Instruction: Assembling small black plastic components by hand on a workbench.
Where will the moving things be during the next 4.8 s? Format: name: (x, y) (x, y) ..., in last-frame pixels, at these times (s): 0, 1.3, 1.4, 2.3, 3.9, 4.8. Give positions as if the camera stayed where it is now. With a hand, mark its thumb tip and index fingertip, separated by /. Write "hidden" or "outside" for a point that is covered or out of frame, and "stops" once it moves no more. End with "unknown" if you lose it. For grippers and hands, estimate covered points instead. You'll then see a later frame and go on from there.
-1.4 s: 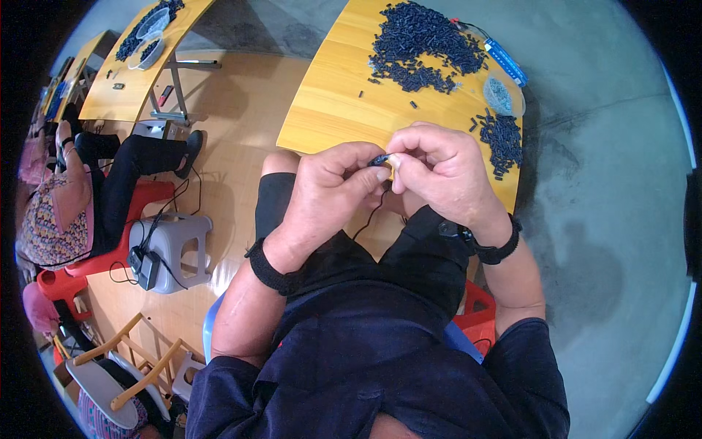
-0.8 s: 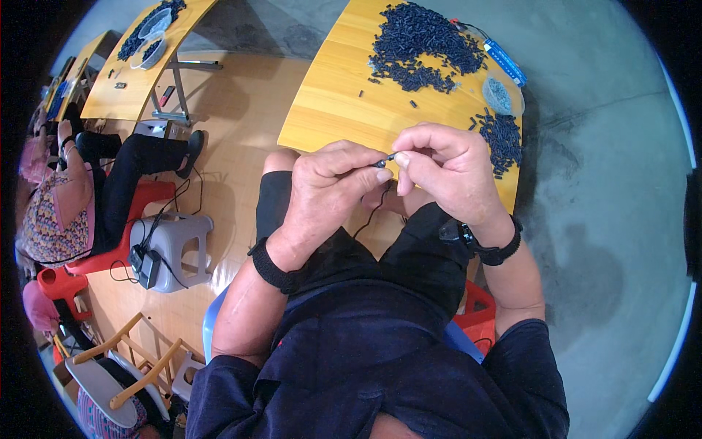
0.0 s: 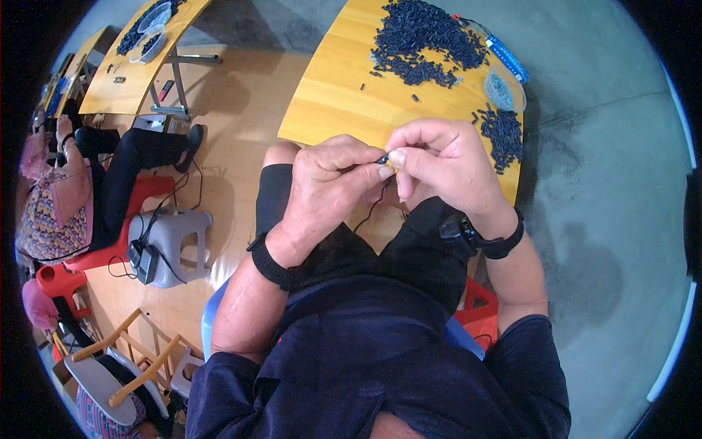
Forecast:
small black plastic component: (384, 159) (381, 146) (382, 146) (391, 157) (400, 158) (408, 166)
left hand: (388, 169)/(390, 156) (384, 156)/(383, 144) (385, 159)/(381, 147) (388, 166)/(391, 156) (408, 167)/(412, 156) (415, 175)/(422, 165)
right hand: (397, 151)/(389, 155) (402, 135)/(389, 134) (401, 136)/(388, 135) (410, 144)/(397, 143) (405, 141)/(403, 179) (410, 149)/(416, 191)

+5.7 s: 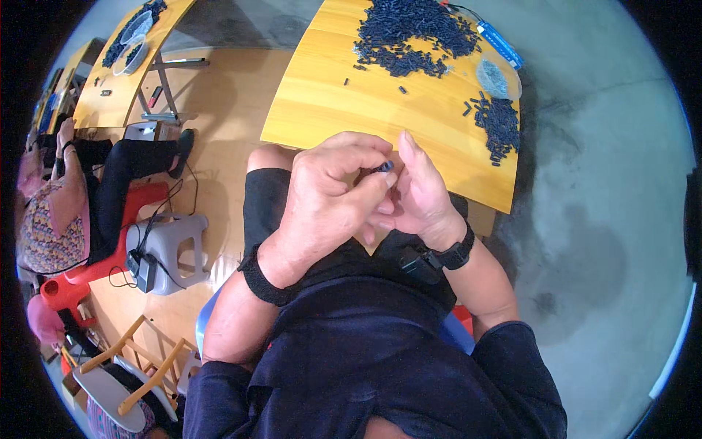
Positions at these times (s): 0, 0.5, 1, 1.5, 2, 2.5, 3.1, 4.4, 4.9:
small black plastic component: (384, 168) (374, 168) (434, 134) (465, 118) (465, 118) (465, 118) (465, 118) hidden hidden
small black plastic sleeve: (403, 90) (403, 90) (403, 90) (404, 89) (394, 91) (383, 114) hidden (356, 149) (379, 127)
left hand: (387, 178)/(389, 174) (377, 171)/(378, 173) (359, 175)/(351, 164) (347, 169)/(343, 162) (355, 141)/(351, 136) (383, 127)/(386, 124) (379, 132)/(379, 130) (346, 150)/(349, 158) (362, 131)/(372, 139)
right hand: (404, 130)/(371, 176) (374, 166)/(378, 178) (446, 125)/(452, 131) (405, 98)/(416, 99) (393, 99)/(392, 102) (382, 129)/(385, 124) (381, 142)/(380, 136) (449, 120)/(449, 121) (427, 112)/(427, 107)

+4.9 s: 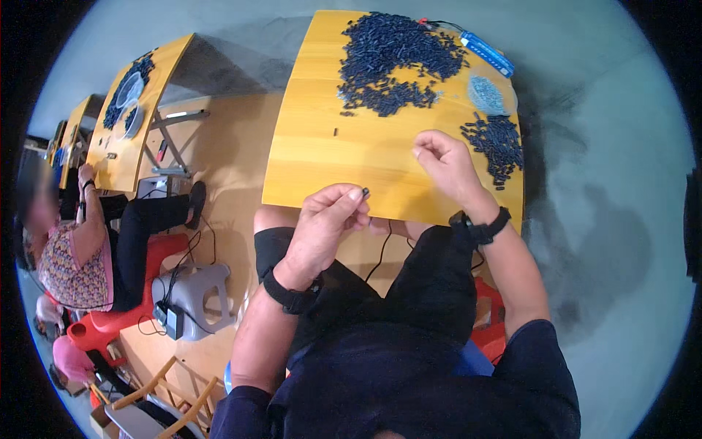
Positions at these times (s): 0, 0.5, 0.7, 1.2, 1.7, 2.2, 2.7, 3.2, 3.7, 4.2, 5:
small black plastic sleeve: (364, 192) (366, 199) (359, 204) (361, 208) (354, 212) (355, 212) (357, 210) (352, 195) (353, 198) (360, 200) (367, 214)
tiny translucent blue insert: hidden hidden hidden hidden hidden hidden hidden (447, 115) (397, 143) (378, 203) (376, 220)
left hand: (352, 192)/(363, 198) (356, 196)/(369, 205) (354, 207)/(364, 200) (365, 216)/(365, 208) (357, 217)/(357, 214) (357, 219)/(357, 216) (360, 215)/(358, 211) (356, 201)/(355, 194) (358, 207)/(357, 198) (355, 211)/(367, 206) (368, 227)/(376, 223)
right hand: (419, 153)/(417, 147) (376, 202)/(373, 196) (370, 207)/(371, 203) (386, 171)/(384, 172) (442, 109)/(437, 100) (447, 113)/(441, 108) (449, 123)/(447, 122) (440, 117)/(440, 119) (409, 142)/(403, 142) (390, 199)/(380, 201) (384, 223)/(379, 222)

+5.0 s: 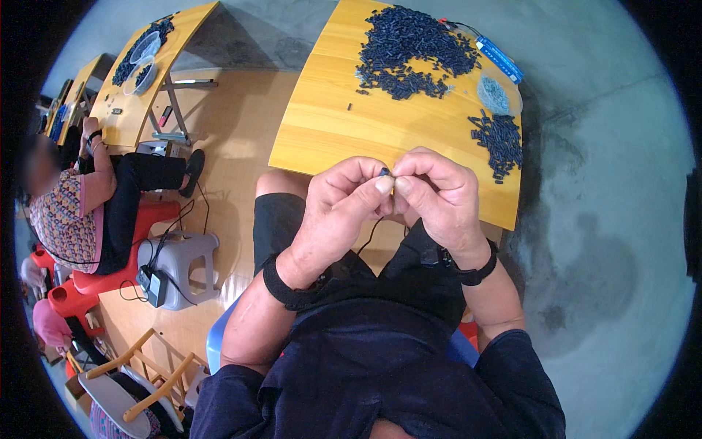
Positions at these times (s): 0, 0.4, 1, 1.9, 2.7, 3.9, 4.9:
small black plastic sleeve: (384, 172) (385, 175) (383, 178) (388, 191) hidden (392, 198) (379, 212)
tiny translucent blue insert: (394, 177) (394, 172) (389, 174) (392, 189) hidden hidden (384, 212)
left hand: (385, 182)/(392, 180) (384, 187)/(388, 179) (382, 186)/(386, 180) (389, 199)/(391, 191) (389, 190)/(394, 199) (385, 197)/(391, 213) (378, 219)/(390, 207)
right hand: (401, 180)/(396, 179) (406, 168)/(398, 166) (402, 170)/(396, 172) (407, 190)/(401, 182) (403, 191)/(391, 180) (399, 204)/(390, 195) (394, 215)/(387, 209)

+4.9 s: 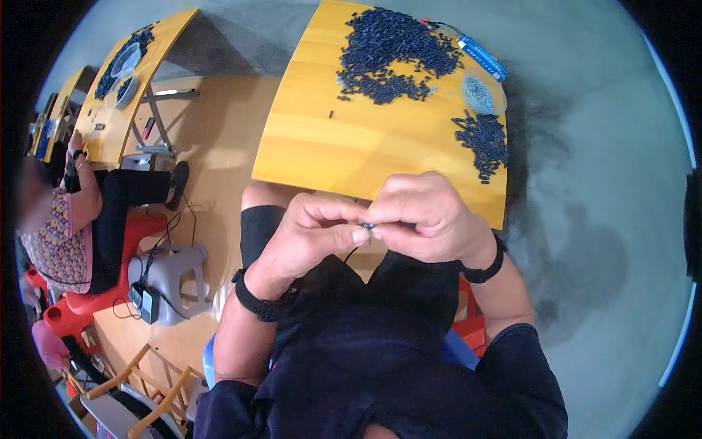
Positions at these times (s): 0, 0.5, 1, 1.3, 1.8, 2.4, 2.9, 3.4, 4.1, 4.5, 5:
small black plastic sleeve: (365, 226) (360, 226) (355, 211) (356, 205) (358, 202) (352, 185) (357, 195) (363, 201) stops
tiny translucent blue insert: (370, 226) (363, 226) (358, 211) (358, 205) (360, 202) (354, 184) (359, 195) hidden hidden hidden hidden
small black plastic plug: (346, 99) (346, 99) (346, 99) (346, 99) (345, 98) (372, 127) (381, 187) (370, 200) (365, 201) (363, 202) (357, 204)
left hand: (364, 233)/(376, 220) (361, 236)/(365, 230) (357, 218)/(361, 211) (358, 211)/(361, 205) (360, 209)/(361, 203) (354, 192)/(357, 180) (362, 205)/(362, 197) (364, 211)/(366, 201) stops
right hand: (380, 228)/(373, 224) (375, 220)/(367, 206) (386, 115)/(384, 117) (360, 103)/(360, 102) (351, 103)/(356, 104) (380, 132)/(379, 129) (397, 183)/(386, 178) (391, 196)/(383, 192) (384, 200)/(380, 193) (381, 198)/(375, 197) (379, 188)/(372, 191)

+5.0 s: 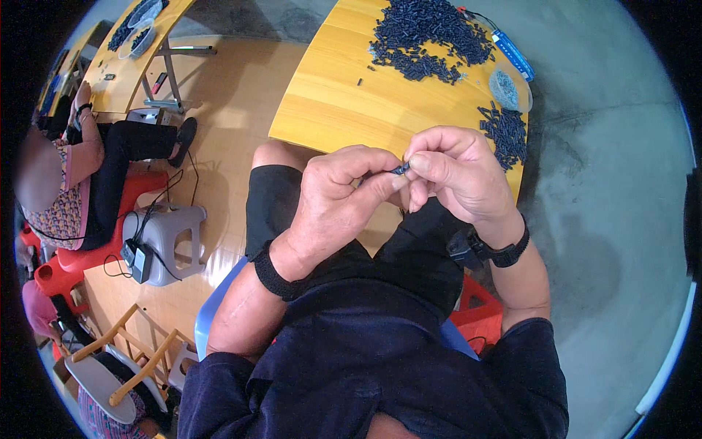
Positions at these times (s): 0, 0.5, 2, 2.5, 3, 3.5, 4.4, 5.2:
small black plastic sleeve: (398, 170) (393, 163) (395, 175) (399, 171) (404, 174) (416, 191) (423, 191) (430, 194)
small black plastic plug: (406, 166) (399, 160) (397, 174) (399, 171) (406, 174) (420, 193) hidden (443, 194)
left hand: (398, 182)/(398, 170) (394, 171)/(393, 160) (397, 184)/(397, 168) (403, 181)/(404, 172) (406, 185)/(409, 175) (422, 203)/(428, 192) (432, 202)/(437, 198) (434, 204)/(434, 199)
right hand: (418, 158)/(408, 160) (414, 149)/(400, 151) (420, 163)/(406, 160) (419, 161)/(411, 160) (421, 153)/(395, 202) (420, 169)/(415, 212) (430, 175)/(427, 209) (447, 165)/(426, 214)

